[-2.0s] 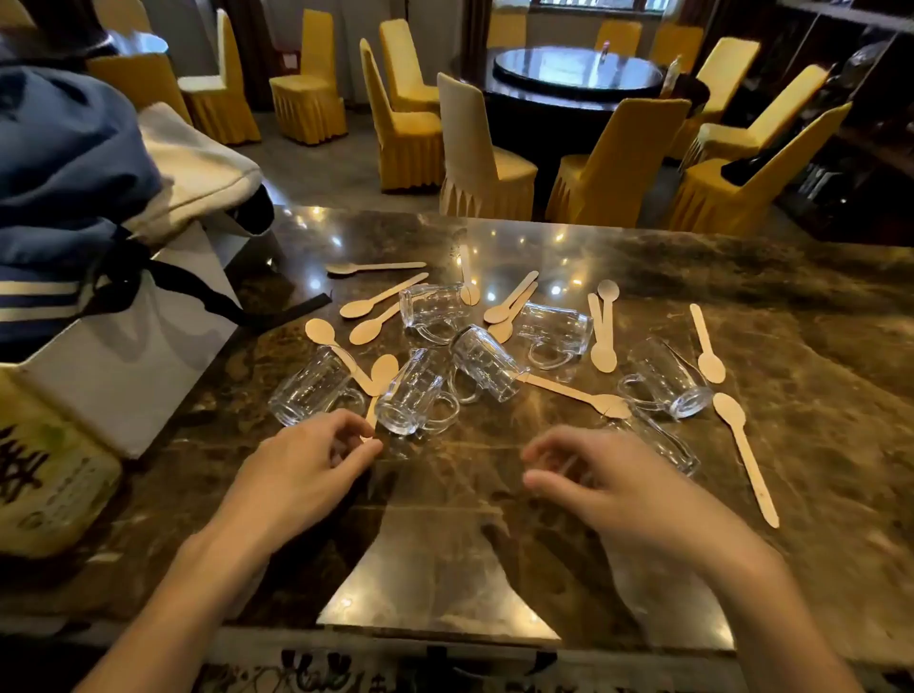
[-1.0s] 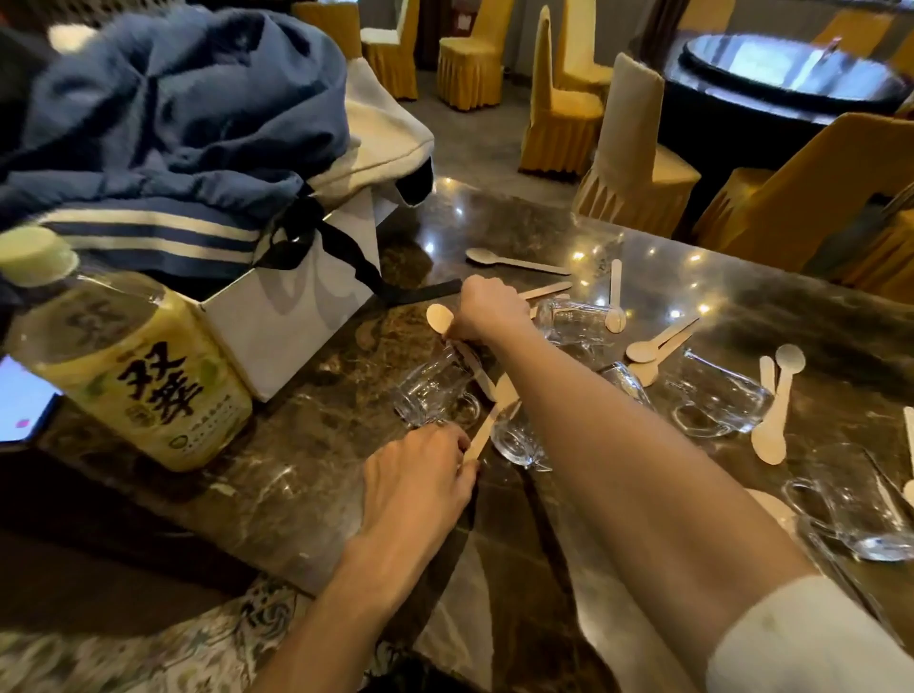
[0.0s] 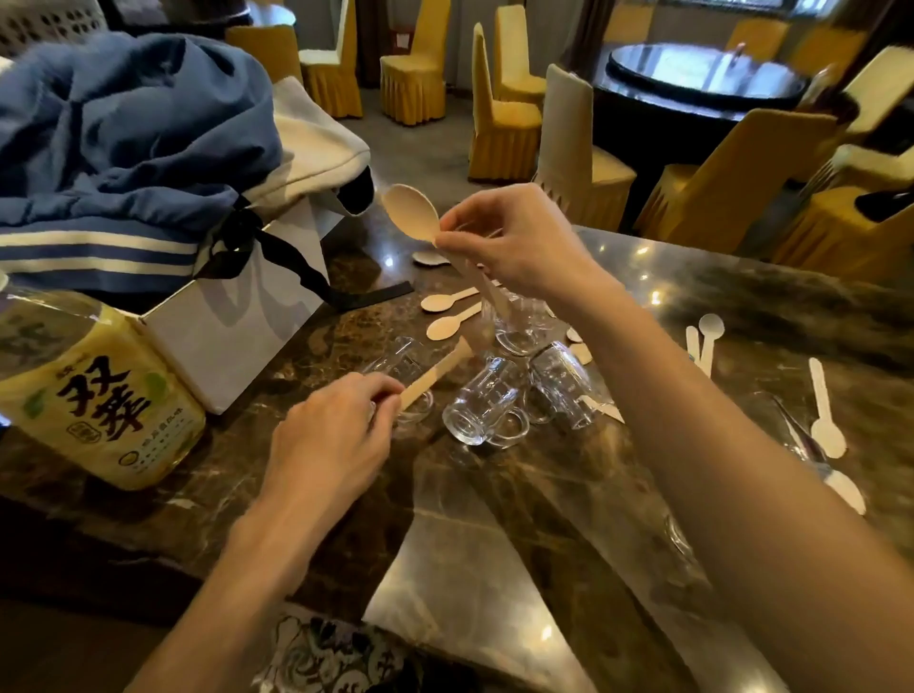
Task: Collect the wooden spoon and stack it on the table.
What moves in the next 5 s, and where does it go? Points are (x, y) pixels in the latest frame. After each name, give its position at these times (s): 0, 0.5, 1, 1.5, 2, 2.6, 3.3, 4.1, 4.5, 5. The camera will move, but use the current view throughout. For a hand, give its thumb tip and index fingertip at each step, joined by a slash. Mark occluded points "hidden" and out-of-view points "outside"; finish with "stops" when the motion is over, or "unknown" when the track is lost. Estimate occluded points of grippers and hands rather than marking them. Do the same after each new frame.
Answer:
wooden spoon: (426, 380) (520, 440) (517, 542) (508, 553) (497, 553) (564, 557) stops
wooden spoon: (457, 254) (551, 374) (597, 584) (593, 592) (593, 586) stops
wooden spoon: (461, 317) (461, 317) (461, 317) (461, 317) (461, 317) (461, 317) (466, 314) (464, 308) (481, 263) (546, 312)
wooden spoon: (606, 409) (606, 409) (606, 409) (606, 409) (606, 409) (606, 409) (649, 430) (658, 401) (647, 395) (612, 436)
left hand: (400, 390)/(405, 378) (475, 443)/(498, 440) (513, 529)/(533, 530) (518, 543)/(537, 539) (503, 548)/(537, 535) (501, 386)/(509, 372) (468, 321)/(449, 314) (472, 309)/(463, 307) (479, 269)/(471, 262) (527, 320)/(524, 308)
right hand: (435, 238)/(435, 232) (537, 376)/(516, 358) (578, 564)/(558, 542) (575, 562)/(556, 549) (574, 554)/(560, 543) (646, 448)/(647, 434) (634, 423)/(642, 409) (650, 400)/(645, 386) (638, 398)/(633, 380) (610, 436)/(599, 406)

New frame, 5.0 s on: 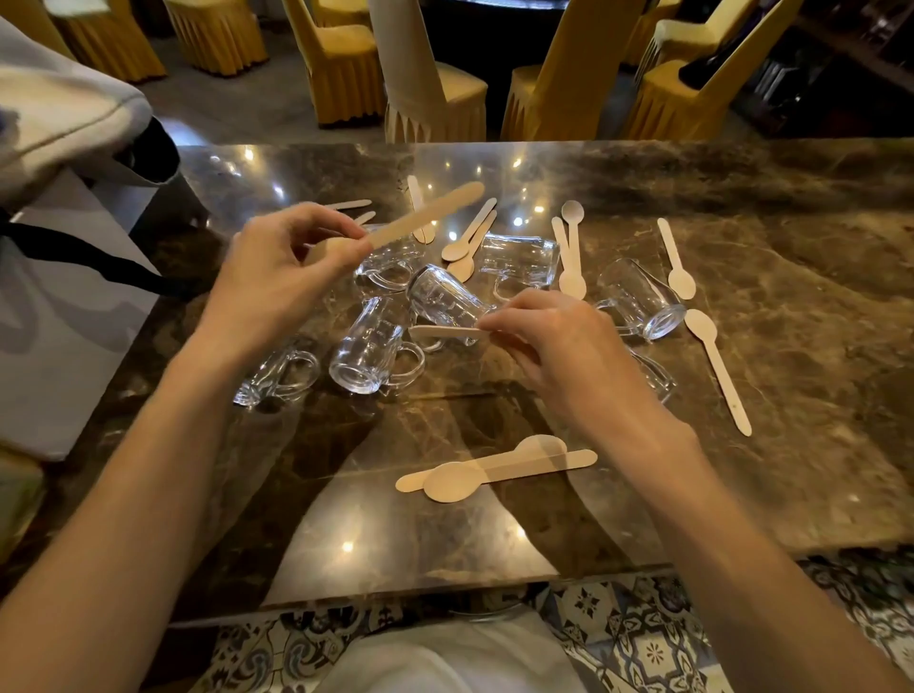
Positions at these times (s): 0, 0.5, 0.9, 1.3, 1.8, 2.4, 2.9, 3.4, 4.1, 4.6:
wooden spoon: (393, 231) (448, 349) (462, 418) (467, 443) stops
wooden spoon: (483, 334) (472, 416) (480, 461) (486, 471) stops
wooden spoon: (360, 220) (360, 220) (360, 220) (360, 220) (360, 220) (360, 220) (360, 220) (304, 195) (309, 187) (313, 136)
wooden spoon: (343, 206) (343, 206) (343, 206) (343, 206) (343, 206) (343, 206) (343, 206) (305, 200) (315, 186) (331, 116)
left hand: (373, 244)/(368, 233) (425, 364)/(421, 355) (441, 428)/(440, 423) (445, 443)/(447, 443) (446, 444)/(450, 432) (347, 241)/(347, 233) (321, 234)/(314, 226) (328, 233)/(315, 229) (328, 223)/(323, 220) (328, 175)/(324, 174)
right hand: (489, 337)/(473, 313) (483, 433)/(462, 405) (486, 484)/(475, 451) (485, 479)/(481, 463) (479, 472)/(481, 466) (410, 219)/(407, 218) (359, 189)/(356, 190) (336, 197)/(334, 189) (334, 186)/(325, 181) (357, 127)/(351, 116)

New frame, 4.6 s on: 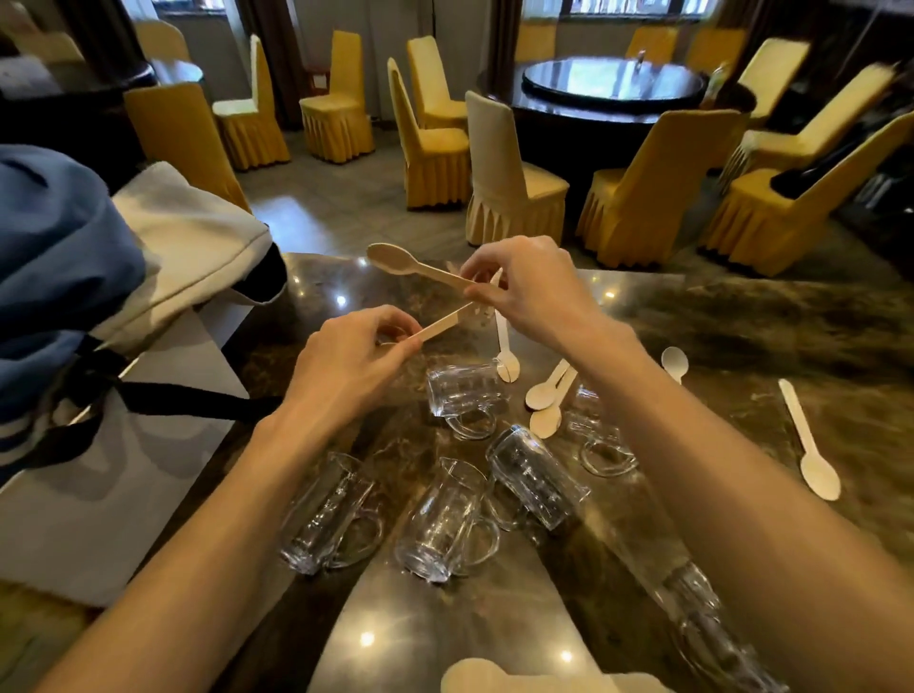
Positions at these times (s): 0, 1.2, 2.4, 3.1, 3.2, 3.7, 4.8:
wooden spoon: (426, 333) (531, 673) (560, 689) (551, 686) stops
wooden spoon: (440, 276) (584, 608) outside outside stops
wooden spoon: (551, 381) (551, 381) (551, 381) (551, 381) (551, 381) (551, 381) (565, 369)
wooden spoon: (676, 374) (676, 374) (676, 374) (676, 374) (676, 374) (676, 374) (680, 396)
left hand: (427, 333)/(423, 329) outside/(534, 675) outside/(575, 687) (600, 522)/(605, 503) (607, 467)/(606, 451) (598, 370)/(588, 365) (577, 360)/(563, 359)
right hand: (464, 283)/(458, 271) (645, 692)/(630, 639) outside (716, 601)/(724, 561) (725, 538)/(732, 513) (720, 412)/(721, 413) (682, 390)/(701, 389)

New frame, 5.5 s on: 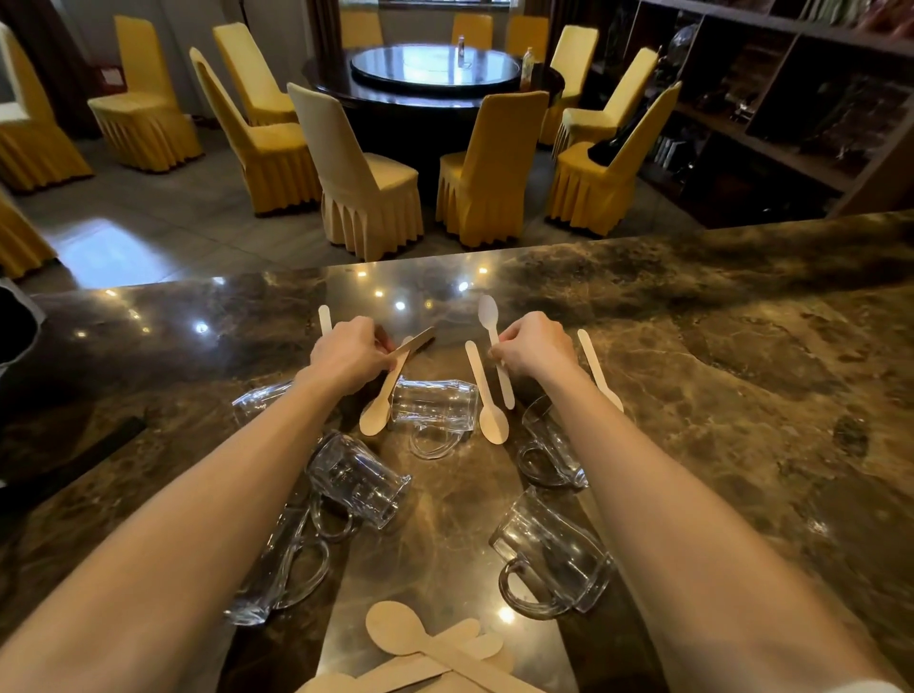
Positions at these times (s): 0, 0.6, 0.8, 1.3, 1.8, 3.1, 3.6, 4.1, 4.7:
wooden spoon: (396, 353) (409, 327) (411, 342) (400, 410) (391, 561) outside (388, 692) stops
wooden spoon: (497, 351) (495, 332) (495, 341) (492, 399) (476, 532) outside outside stops
left hand: (401, 352)/(389, 344) (414, 334)/(407, 324) (415, 351)/(407, 340) (401, 427)/(394, 411) (388, 581)/(389, 570) outside/(411, 657) (385, 594)/(399, 558) (366, 371)/(367, 363) (358, 317)/(351, 316)
right hand: (491, 348)/(496, 350) (486, 325)/(493, 320) (483, 336)/(491, 329) (477, 403)/(485, 393) (457, 547)/(460, 530) outside (446, 615)/(445, 588) (474, 394)/(476, 389) (465, 349)/(470, 345)

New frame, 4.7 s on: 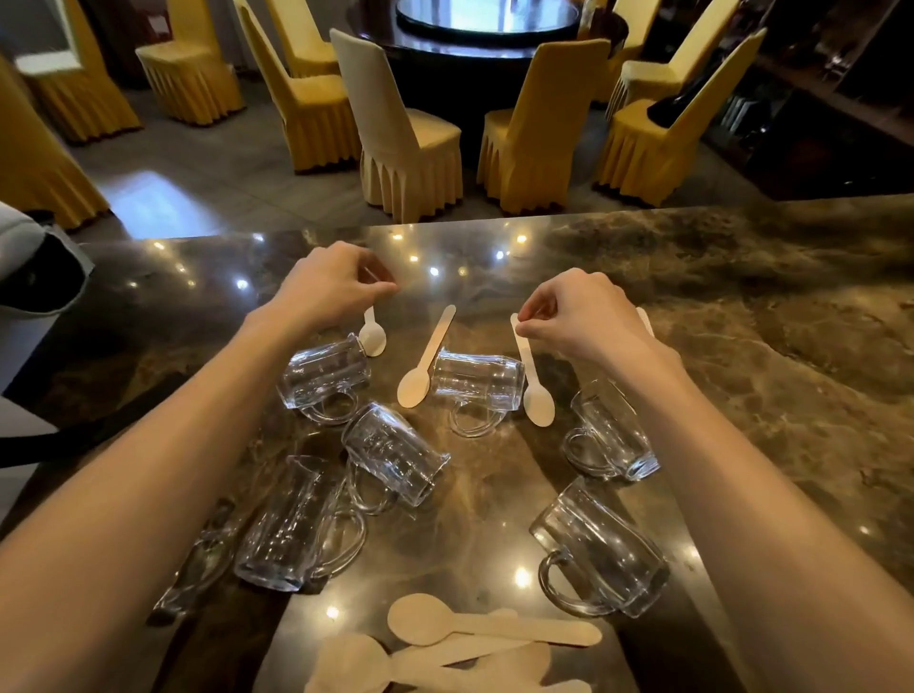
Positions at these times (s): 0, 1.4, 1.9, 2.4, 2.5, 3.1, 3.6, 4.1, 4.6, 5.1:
wooden spoon: (370, 314) (379, 297) (415, 277) (415, 313) (414, 323) (401, 499) (420, 623) (428, 630) (430, 632) (436, 629)
wooden spoon: (531, 370) (535, 364) (523, 332) (517, 359) (516, 369) (470, 517) (469, 636) (477, 658) (475, 654) (484, 653)
left hand: (401, 282)/(393, 280) (382, 296)/(378, 292) (413, 272)/(417, 266) (414, 308)/(429, 300) (411, 323)/(429, 316) (398, 506)/(428, 499) (419, 621)/(452, 618) (430, 630)/(458, 612) (438, 632)/(463, 623) (459, 518)/(476, 498)
right hand: (514, 322)/(520, 319) (523, 343)/(528, 338) (513, 315)/(511, 306) (510, 341)/(498, 333) (505, 356)/(492, 348) (459, 528)/(428, 499) (440, 636)/(404, 599) (460, 645)/(428, 631) (460, 635)/(439, 626) (518, 519)/(516, 508)

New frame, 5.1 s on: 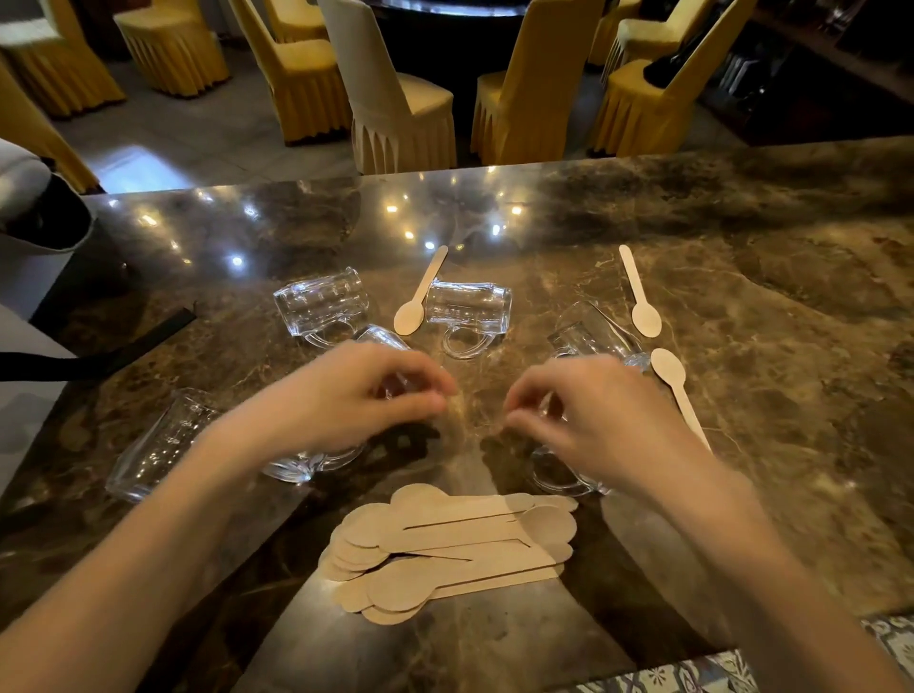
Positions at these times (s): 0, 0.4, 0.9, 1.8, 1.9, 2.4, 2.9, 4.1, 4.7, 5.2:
wooden spoon: (421, 290) (421, 290) (423, 290) (418, 282) (422, 279) (428, 241) (434, 250) (442, 422) (447, 481) (443, 491)
wooden spoon: (638, 291) (638, 291) (638, 291) (622, 289) (618, 285) (595, 277) (558, 307) (442, 488) (437, 526) (441, 517)
left hand: (451, 396)/(466, 388) (441, 248)/(439, 244) (437, 272)/(428, 266) (432, 277)/(427, 275) (434, 277)/(428, 275) (443, 237)/(438, 231) (450, 244)/(451, 238) (447, 420)/(460, 416) (456, 478)/(463, 474) (454, 488)/(463, 481)
right hand: (504, 406)/(503, 400) (582, 289)/(584, 286) (613, 273)/(619, 274) (619, 289)/(624, 284) (614, 286)/(620, 280) (583, 277)/(589, 268) (548, 314)/(550, 298) (442, 487)/(436, 475) (437, 515)/(428, 498) (439, 505)/(426, 491)

